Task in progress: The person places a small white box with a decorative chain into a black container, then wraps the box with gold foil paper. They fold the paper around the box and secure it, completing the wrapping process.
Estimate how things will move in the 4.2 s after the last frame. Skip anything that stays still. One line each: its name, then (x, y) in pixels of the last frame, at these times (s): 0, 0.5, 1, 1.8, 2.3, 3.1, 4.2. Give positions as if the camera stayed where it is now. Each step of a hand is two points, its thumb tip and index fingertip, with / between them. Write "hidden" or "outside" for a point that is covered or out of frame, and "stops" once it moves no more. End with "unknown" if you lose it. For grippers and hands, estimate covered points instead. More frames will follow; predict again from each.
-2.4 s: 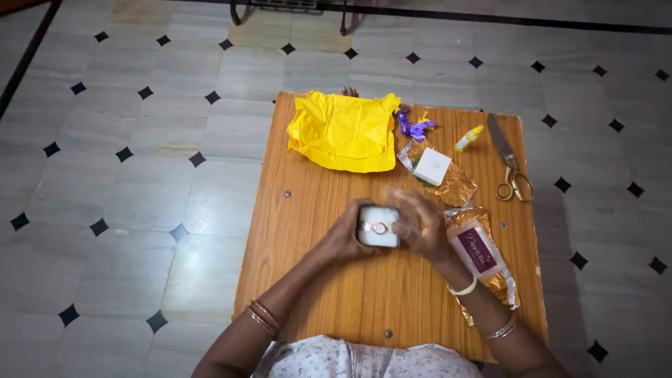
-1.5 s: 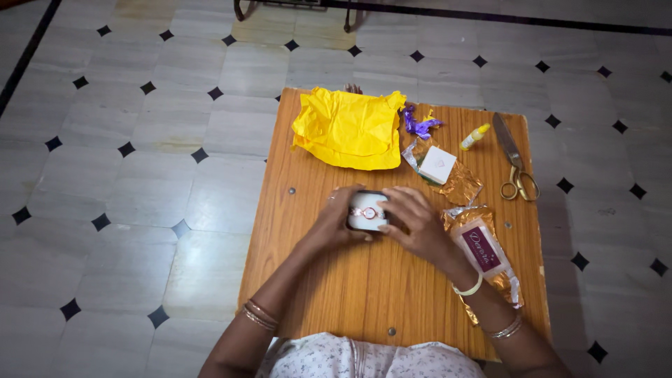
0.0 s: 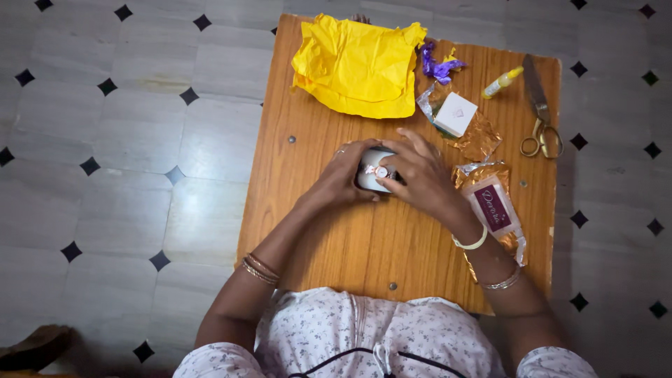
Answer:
white foam cushion with rose-gold chain watch: (377, 171) (379, 170) (384, 173) (385, 179) (384, 177) (386, 156) hidden
left hand: (378, 199)/(378, 141) (380, 199)/(373, 134) (387, 196)/(381, 142) (375, 204)/(386, 145) (376, 202)/(386, 142) (373, 176)/(367, 112) (417, 192)/(428, 137)
right hand: (382, 182)/(387, 165) (382, 186)/(381, 158) (384, 185)/(384, 160) (399, 183)/(387, 159) (396, 175)/(395, 171) (399, 144)/(393, 121) (408, 156)/(388, 134)

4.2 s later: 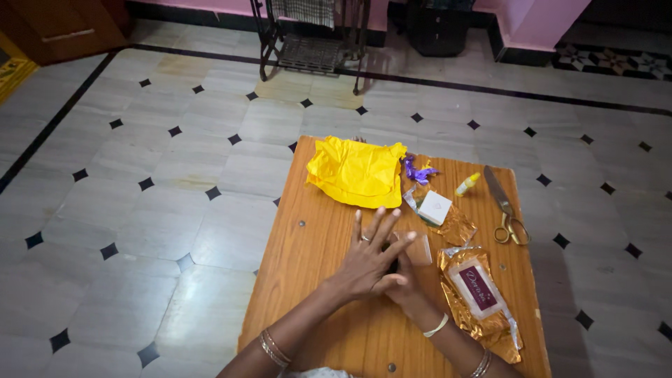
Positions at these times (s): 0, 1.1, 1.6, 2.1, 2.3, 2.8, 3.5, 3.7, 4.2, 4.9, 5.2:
left hand: (409, 281)/(413, 232) (373, 241)/(375, 217) (378, 249)/(378, 223) (366, 235)/(374, 218) (370, 240)/(377, 220) (368, 239)/(372, 216) (377, 253)/(375, 221) (383, 260)/(380, 226) (373, 250)/(375, 221) (382, 257)/(381, 227) (383, 255)/(382, 226)
right hand: (399, 250)/(381, 231) (380, 259)/(385, 228) (378, 261)/(382, 230) (378, 257)/(384, 239) (383, 261)/(387, 245) (384, 262)/(386, 236) (379, 263)/(381, 236) (376, 265)/(377, 238) (383, 262)/(377, 242) (393, 247)/(385, 244) (395, 247)/(387, 243)

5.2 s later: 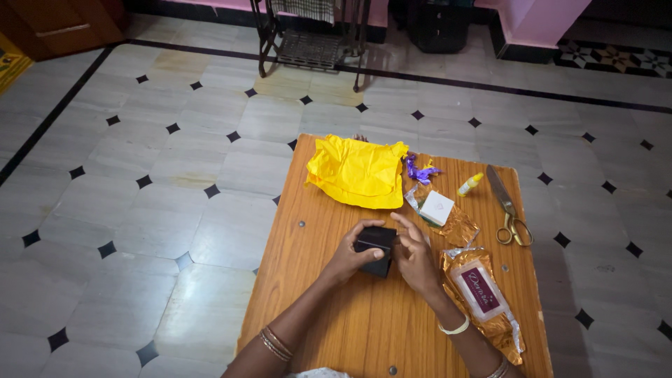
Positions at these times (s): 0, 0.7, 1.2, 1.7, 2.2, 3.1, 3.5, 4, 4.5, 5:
black square watch box: (375, 250) (366, 245) (356, 233) (342, 221) (360, 230) (348, 237) (340, 244) stops
white foam cushion with rose-gold chain watch: hidden (388, 247) (394, 241) (405, 258) (397, 264) (392, 263) (387, 276) (387, 276) (394, 273) (413, 265)
left hand: (382, 254)/(381, 224) (375, 244)/(373, 219) (357, 227)/(358, 211) (330, 211)/(337, 197) (360, 254)/(359, 209) (348, 265)/(351, 211) (339, 271)/(342, 221) (347, 254)/(341, 220) (348, 246)/(345, 231) (385, 274)/(385, 258)
right hand: (395, 245)/(387, 242) (398, 245)/(395, 244) (414, 239)/(409, 242) (417, 250)/(424, 256) (402, 249)/(408, 249) (392, 272)/(395, 242) (408, 265)/(405, 254) (384, 313)/(386, 255) (395, 290)/(401, 249) (429, 269)/(422, 238)

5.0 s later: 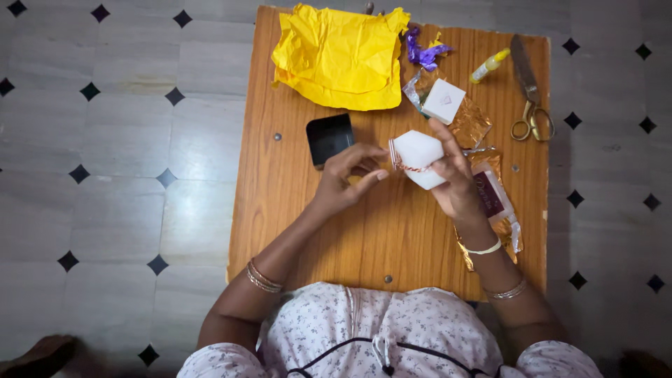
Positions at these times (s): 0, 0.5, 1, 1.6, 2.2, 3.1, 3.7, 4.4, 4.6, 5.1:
white foam cushion with rose-gold chain watch: (418, 160) (411, 163) (407, 165) (412, 165) (409, 172) (405, 177) (409, 175) (399, 176) stops
left hand: (384, 174)/(384, 154) (395, 181)/(392, 163) (386, 175)/(384, 165) (389, 177)/(386, 165) (389, 185)/(385, 177) (384, 181)/(385, 158) (390, 182)/(395, 167) (390, 181)/(398, 168) (388, 181)/(395, 166) (393, 183)/(397, 178)
right hand: (438, 166)/(432, 123) (440, 157)/(409, 135) (445, 159)/(402, 141) (446, 158)/(408, 140) (438, 168)/(402, 144) (425, 183)/(406, 143) (418, 185)/(409, 146) (395, 187)/(396, 171) (397, 187)/(403, 178) (399, 183)/(403, 178)

